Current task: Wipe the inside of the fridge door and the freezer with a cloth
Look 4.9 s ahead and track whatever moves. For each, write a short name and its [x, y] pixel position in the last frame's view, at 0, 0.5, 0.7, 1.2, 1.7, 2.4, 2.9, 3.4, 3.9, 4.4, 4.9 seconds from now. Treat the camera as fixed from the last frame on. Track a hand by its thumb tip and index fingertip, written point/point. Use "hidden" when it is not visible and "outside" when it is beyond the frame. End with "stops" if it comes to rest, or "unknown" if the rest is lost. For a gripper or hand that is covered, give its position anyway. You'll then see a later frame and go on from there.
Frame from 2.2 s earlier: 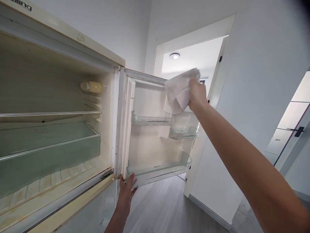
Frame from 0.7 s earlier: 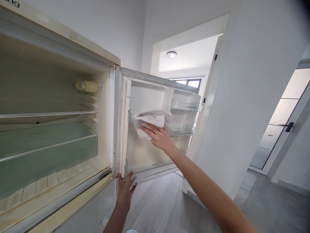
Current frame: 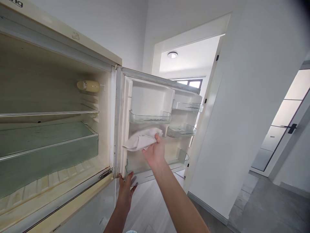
white cleaning cloth: [143, 139] [131, 131] [140, 130] [151, 134] [160, 137] [174, 143] [212, 77] [191, 91] [188, 89] [197, 97] [186, 100]
left hand: [132, 171]/[123, 170] [132, 172]/[128, 171] [133, 172]/[128, 172] [130, 173]/[126, 174] [128, 174]/[126, 174] [127, 174]/[125, 173] stops
right hand: [155, 134]/[150, 131] [139, 123]/[142, 122] [147, 121]/[150, 121] [158, 130]/[161, 127] unknown

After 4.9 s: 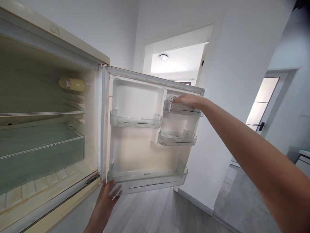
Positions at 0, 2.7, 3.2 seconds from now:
white cleaning cloth: [173, 101] [210, 103] [188, 103]
right hand: [170, 100]/[174, 102] [207, 109]/[206, 100] [176, 113]/[180, 101]

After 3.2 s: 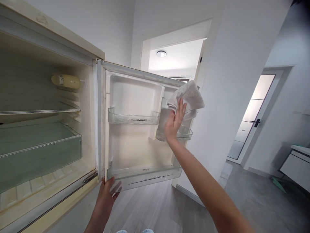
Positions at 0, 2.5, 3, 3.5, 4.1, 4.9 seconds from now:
white cleaning cloth: [186, 100] [165, 124] [165, 124] [166, 125] [163, 119] [177, 119]
right hand: [174, 111]/[178, 98] [168, 114]/[171, 109] unknown

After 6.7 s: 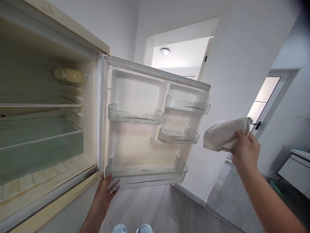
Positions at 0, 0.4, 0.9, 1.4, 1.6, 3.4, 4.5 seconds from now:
white cleaning cloth: [226, 134] [197, 121] [183, 126] [171, 128] [167, 128] hidden [185, 136]
right hand: [236, 133]/[235, 134] [194, 129]/[190, 126] [188, 127]/[185, 129] [178, 127]/[176, 131] [171, 126]/[168, 129] unknown

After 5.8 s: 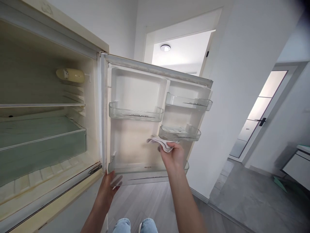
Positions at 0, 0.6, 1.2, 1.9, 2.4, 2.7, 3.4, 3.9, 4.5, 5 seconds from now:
white cleaning cloth: [161, 144] [179, 144] [162, 143] [177, 147] [187, 154] [169, 162] [124, 128] [124, 149] [131, 128] [137, 144]
right hand: [168, 144]/[170, 137] [184, 143]/[184, 129] [165, 141]/[168, 135] [182, 144]/[186, 136] [195, 153]/[194, 146] [175, 156]/[171, 154] [122, 136]/[118, 124] [128, 159]/[118, 153] [131, 135]/[126, 123] [141, 154]/[131, 145]

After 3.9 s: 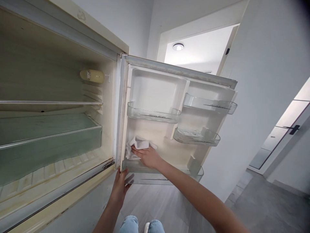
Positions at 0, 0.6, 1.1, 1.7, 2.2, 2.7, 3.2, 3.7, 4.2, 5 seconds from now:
white cleaning cloth: [137, 148] [145, 127] [150, 144] [154, 132] [144, 132] [137, 145] [151, 152] [166, 154] [173, 146] [188, 144]
right hand: [140, 158]/[131, 150] [145, 134]/[140, 122] [154, 154]/[144, 144] [151, 142]/[151, 129] [146, 142]/[141, 130] [141, 153]/[132, 145] [161, 156]/[148, 154] [174, 158]/[163, 156] [182, 152]/[170, 147] [194, 147]/[189, 141]

